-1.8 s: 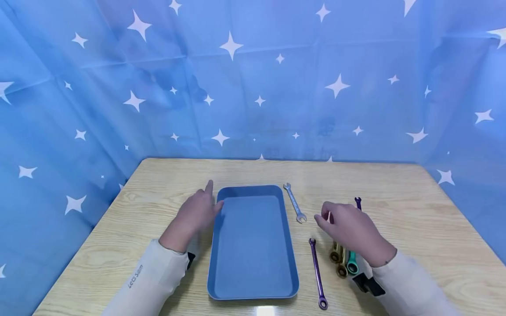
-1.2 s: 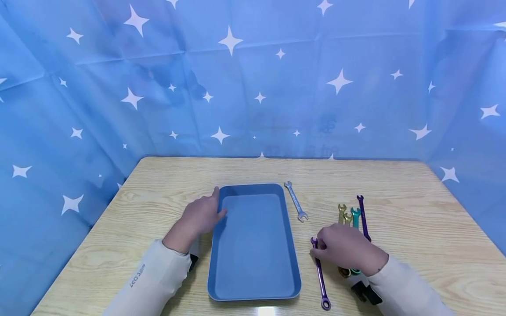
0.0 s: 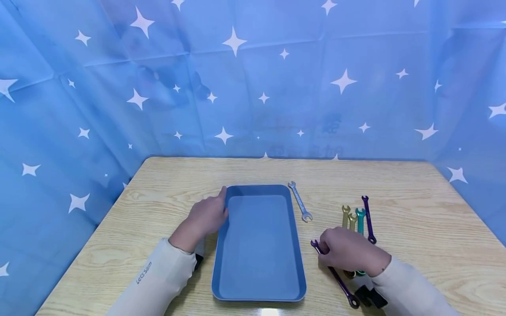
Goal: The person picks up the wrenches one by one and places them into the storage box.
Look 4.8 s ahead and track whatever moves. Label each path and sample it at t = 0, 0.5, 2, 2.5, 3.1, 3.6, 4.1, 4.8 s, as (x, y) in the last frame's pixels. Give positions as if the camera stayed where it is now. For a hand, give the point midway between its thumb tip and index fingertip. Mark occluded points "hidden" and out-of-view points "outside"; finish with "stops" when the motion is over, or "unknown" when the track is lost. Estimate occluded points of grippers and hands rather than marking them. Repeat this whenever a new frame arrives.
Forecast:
shiny purple combination wrench: (334, 273) (335, 274) (329, 244) (323, 234) (311, 236) (295, 235) (282, 233) (259, 243)
right hand: (333, 257) (334, 256) (328, 231) (325, 220) (316, 223) (302, 220) (290, 224) (265, 236)

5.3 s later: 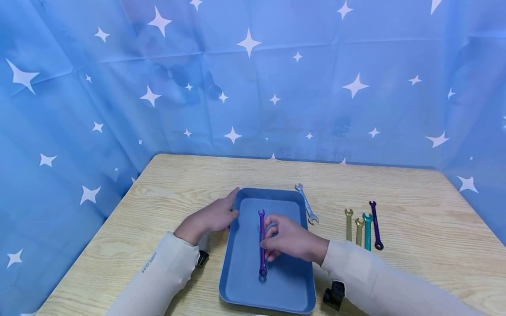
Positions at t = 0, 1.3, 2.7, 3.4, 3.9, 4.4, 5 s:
right hand: (267, 240) (260, 239) (262, 240) (275, 224) (305, 199) (321, 195) (320, 205)

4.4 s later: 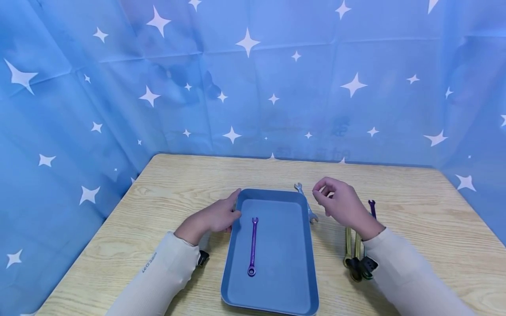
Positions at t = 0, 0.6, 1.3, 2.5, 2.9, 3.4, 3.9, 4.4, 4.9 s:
silver open-end wrench: (306, 202) (306, 202) (306, 202) (309, 202) (314, 204) (315, 206) (316, 206) stops
right hand: (320, 194) (319, 204) (314, 206) (315, 205) (319, 209) (320, 215) (321, 212) (320, 209) (322, 206)

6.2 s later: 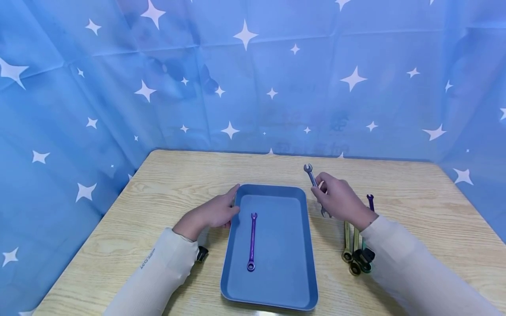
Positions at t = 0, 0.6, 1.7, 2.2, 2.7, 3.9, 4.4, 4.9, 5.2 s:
silver open-end wrench: (317, 190) (305, 191) (280, 207) (263, 214) (253, 226) (260, 235) (261, 239) (257, 241) (254, 241)
right hand: (319, 189) (306, 191) (282, 206) (266, 215) (256, 227) (262, 238) (264, 241) (262, 245) (261, 245)

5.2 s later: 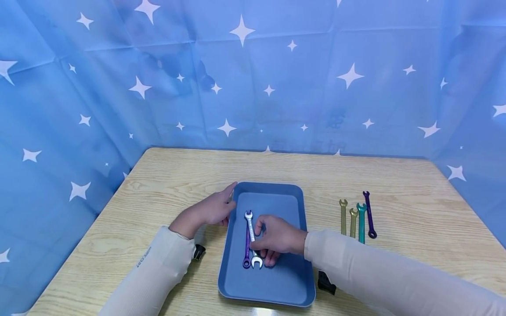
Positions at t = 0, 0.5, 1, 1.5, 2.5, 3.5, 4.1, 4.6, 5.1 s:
right hand: (259, 243) (260, 242) (259, 238) (259, 234) (262, 236) (266, 235) (260, 236) (260, 229) (288, 212)

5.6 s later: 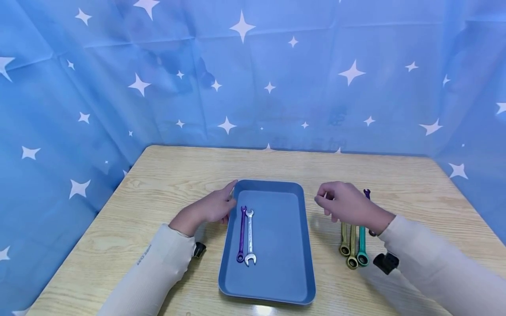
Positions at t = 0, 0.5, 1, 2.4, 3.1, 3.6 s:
right hand: (324, 203) (342, 214) (354, 218) (350, 225) stops

